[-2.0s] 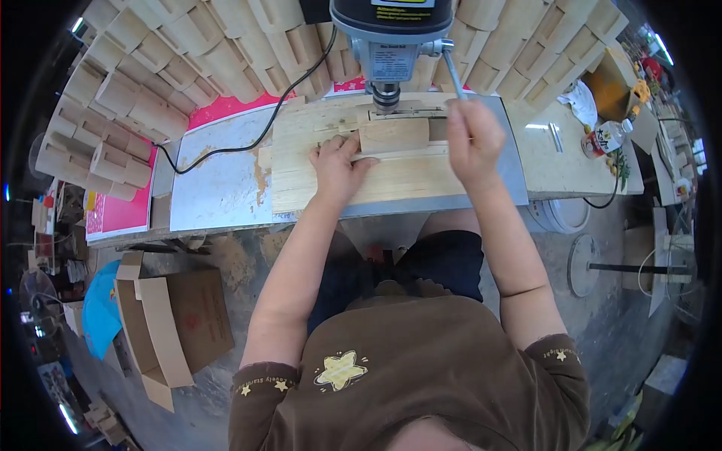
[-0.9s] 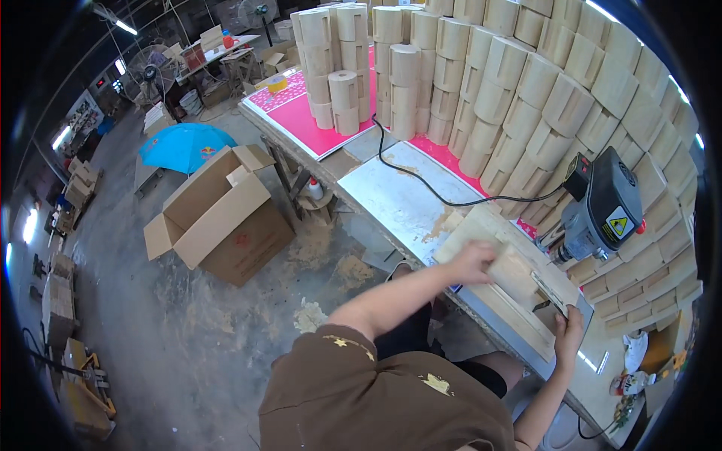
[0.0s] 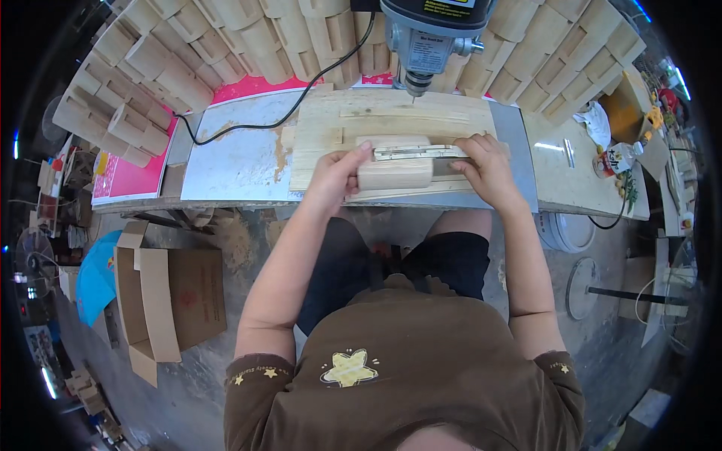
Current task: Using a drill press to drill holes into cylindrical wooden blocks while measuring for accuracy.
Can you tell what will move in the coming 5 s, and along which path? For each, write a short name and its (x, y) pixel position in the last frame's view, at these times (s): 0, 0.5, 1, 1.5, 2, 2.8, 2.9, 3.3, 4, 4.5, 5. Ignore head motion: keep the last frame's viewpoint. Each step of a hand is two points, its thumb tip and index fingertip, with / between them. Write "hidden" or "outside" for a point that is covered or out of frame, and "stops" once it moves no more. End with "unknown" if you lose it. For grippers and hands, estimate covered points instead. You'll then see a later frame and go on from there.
slotted cylindrical wooden block: (394, 165) (408, 150) (396, 123) (391, 124) (392, 124) (390, 122) (390, 122) (414, 125) (423, 119) stops
wooden jig with metal guide rail: (429, 174) (428, 158) (420, 130) (422, 132) (422, 131) (419, 130) (420, 131) (437, 134) (448, 130) stops
drill press feed lever with red knob: (496, 1) (496, 1) (496, 1) (496, 1) (498, 34) (475, 76) (474, 76) (489, 9) (479, 65) (473, 78) (512, 5)
left hand: (365, 142)/(362, 164) (390, 184)/(372, 151) (378, 159)/(360, 124) (370, 157)/(359, 125) (370, 157)/(360, 124) (369, 156)/(361, 124) (368, 156)/(359, 124) (391, 153)/(381, 127) (402, 157)/(386, 132) (407, 156)/(393, 121) (407, 155)/(393, 121)
right hand: (457, 165)/(458, 146) (464, 160)/(466, 136) (449, 130)/(449, 105) (528, 6)/outside (504, 6)/(509, 12) (466, 109)/(464, 98) (468, 108)/(466, 100) outside (510, 90)/(501, 90) (481, 111)/(474, 109) outside

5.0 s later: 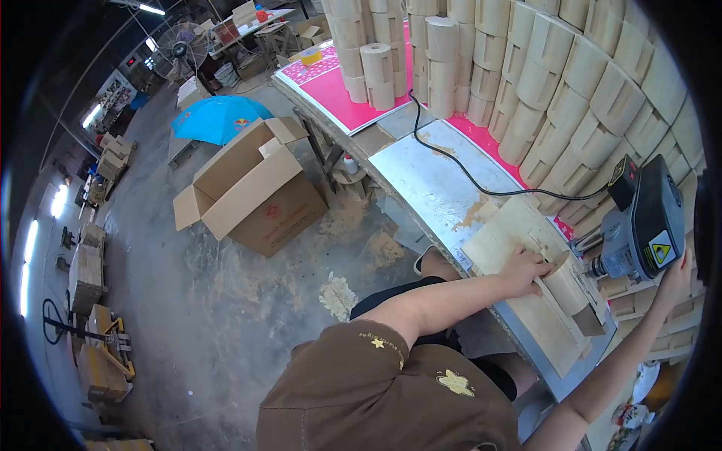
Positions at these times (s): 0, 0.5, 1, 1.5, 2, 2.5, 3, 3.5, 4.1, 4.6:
slotted cylindrical wooden block: (567, 284) (569, 283) (529, 270) (496, 265) (502, 268) (506, 272) (543, 300) (544, 296) (551, 271) (547, 270)
wooden jig with metal guide rail: (573, 304) (574, 302) (543, 302) (528, 308) (533, 311) (533, 312) (543, 315) (545, 309) (559, 290) (557, 293)
left hand: (536, 297)/(550, 268) (540, 294)/(552, 265) (500, 276)/(507, 254) (492, 244)/(478, 248) (503, 246)/(489, 254) (510, 249)/(494, 253) (542, 258)/(527, 285) (517, 303)/(523, 275) (521, 277)/(530, 256) (516, 276)/(529, 256)
right hand: (683, 249)/(683, 248) (605, 311)/(610, 296) (574, 326)/(584, 311) (558, 327)/(569, 312) (559, 329)/(571, 315) (558, 330)/(570, 315) (562, 328)/(574, 314) (562, 329)/(578, 314) (584, 304)/(602, 290) (682, 231)/(673, 239)

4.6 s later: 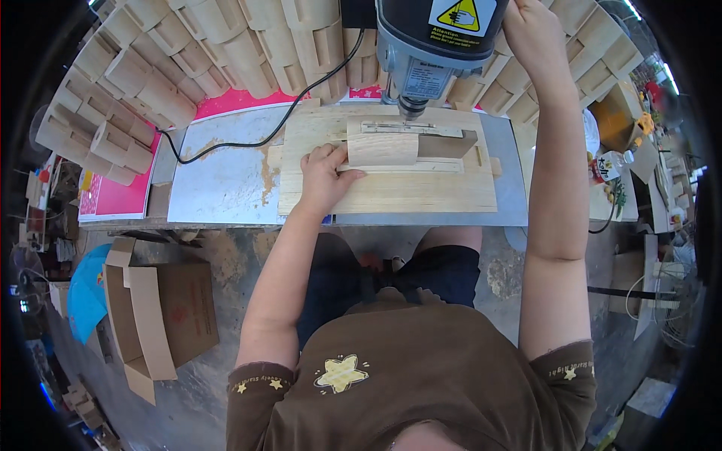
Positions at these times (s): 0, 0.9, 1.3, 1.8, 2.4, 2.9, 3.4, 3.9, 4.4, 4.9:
slotted cylindrical wooden block: (382, 143) (383, 140) (412, 141) (409, 142) (408, 141) (409, 143) (406, 141) (292, 176) (220, 185) (198, 190)
wooden jig with metal guide rail: (413, 151) (412, 148) (436, 150) (433, 151) (431, 149) (433, 151) (430, 150) (427, 185) (404, 210) (406, 203)
drill press feed lever with red knob: (499, 30) (475, 100) (502, 34) (498, 83) (474, 101) (501, 30) (500, 23) (500, 23) hidden hidden
left hand: (360, 177)/(353, 150) (360, 176)/(354, 148) (388, 172)/(379, 145) (386, 174)/(378, 145) (385, 174)/(376, 148) (385, 174)/(376, 145) (395, 166)/(378, 144) (284, 203)/(273, 183) (204, 209)/(225, 201) (193, 216)/(201, 206)
right hand: outside/(492, 1) (466, 139)/(465, 126) outside (515, 82)/(509, 93) (460, 136)/(459, 127) outside (452, 151)/(451, 130) (467, 187)/(477, 172) (448, 206)/(456, 190) (448, 199)/(458, 184)

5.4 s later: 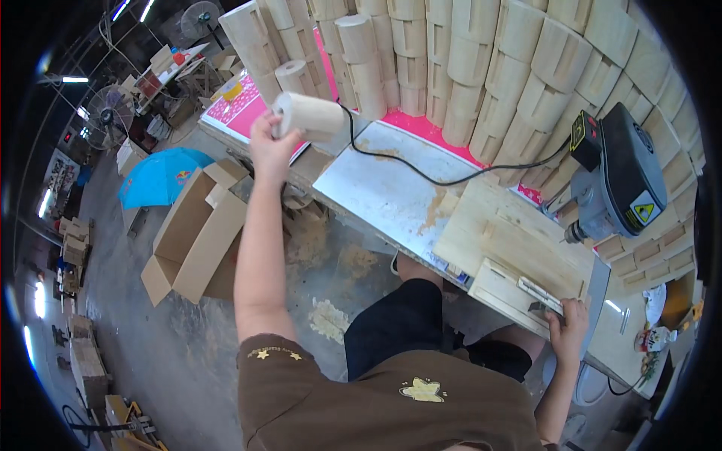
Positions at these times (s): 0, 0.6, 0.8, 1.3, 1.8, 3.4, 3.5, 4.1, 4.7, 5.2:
slotted cylindrical wooden block: (309, 117) (280, 53) stops
slotted cylindrical wooden block: (357, 38) (357, 38) (357, 38) (357, 38) (358, 35) (484, 274) (484, 273) (510, 283) (539, 272) (531, 240)
wooden jig with metal guide rail: (521, 299) (521, 297) (520, 298) (519, 296) (520, 298) (521, 299) (521, 300) (525, 300) (542, 283) (543, 254)
left hand: (296, 131)/(282, 118) (277, 49)/(269, 41) (276, 45)/(269, 36) (322, 85)/(305, 66) (372, 56)/(338, 43) (491, 263)/(495, 249) (491, 262)/(496, 249) (516, 220)/(517, 221) (511, 283)/(510, 257) (501, 258)/(507, 224)
right hand: (551, 314)/(563, 306) (549, 321)/(562, 313) (549, 323)/(562, 316) (547, 323)/(561, 315) (548, 321)/(562, 315) (547, 310)/(560, 298) (547, 310)/(560, 298) (543, 307)/(556, 294) (556, 290)/(570, 277) (556, 258)/(567, 244)

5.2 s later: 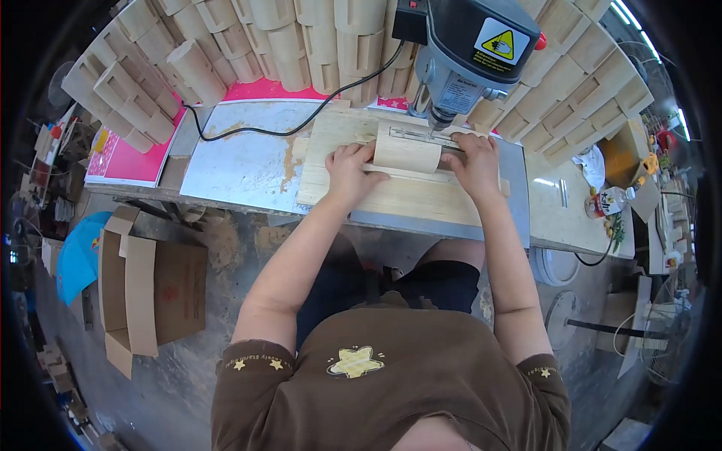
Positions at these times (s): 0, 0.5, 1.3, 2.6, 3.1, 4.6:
slotted cylindrical wooden block: (407, 148) (407, 149) (403, 148) (427, 151) (428, 152) (342, 192)
wooden jig with metal guide rail: (429, 157) (432, 160) (431, 161) (449, 162) (449, 163) (412, 201)
drill press feed lever with red knob: (531, 53) (530, 54) (498, 120) (506, 112) (498, 121) hidden
left hand: (384, 179)/(375, 143) (382, 176)/(377, 150) (378, 177)/(374, 146) (403, 180)/(398, 147) (404, 179)/(398, 147) (321, 176)/(319, 190)
right hand: (445, 155)/(453, 137) (535, 28)/(529, 30) (489, 148)/(487, 142) (511, 132)/(506, 131) (494, 146)/(491, 142) (453, 194)/(457, 177)

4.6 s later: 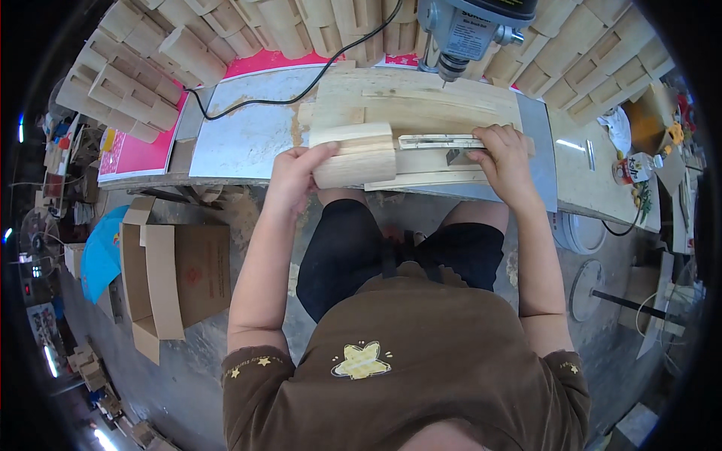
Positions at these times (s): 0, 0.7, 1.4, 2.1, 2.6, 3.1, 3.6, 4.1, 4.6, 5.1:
slotted cylindrical wooden block: (353, 156) (433, 152) (420, 106) (424, 107) (421, 107) (420, 106) (449, 108) (449, 107) (451, 105) (457, 109)
wooden jig with metal guide rail: (429, 161) (448, 160) (441, 116) (453, 118) (451, 118) (450, 117) (472, 120) (471, 119) (475, 119) (480, 122)
drill press feed lever with red knob: hidden hidden outside (554, 19) (522, 69) (530, 61) (552, 3) (529, 71) (531, 73) (562, 12)
left hand: (328, 140)/(328, 155) (412, 186)/(394, 151) (398, 139)/(387, 106) (396, 139)/(387, 108) (394, 139)/(387, 108) (394, 138)/(387, 108) (420, 140)/(412, 109) (421, 141)/(410, 112) (426, 139)/(420, 108) (427, 138)/(420, 110)
right hand: (473, 153)/(477, 133) (479, 161)/(485, 135) (469, 114)/(473, 87) outside (513, 102)/(509, 91) (538, 75)/(535, 75) outside (529, 102)/(517, 95) (535, 102)/(525, 91) outside

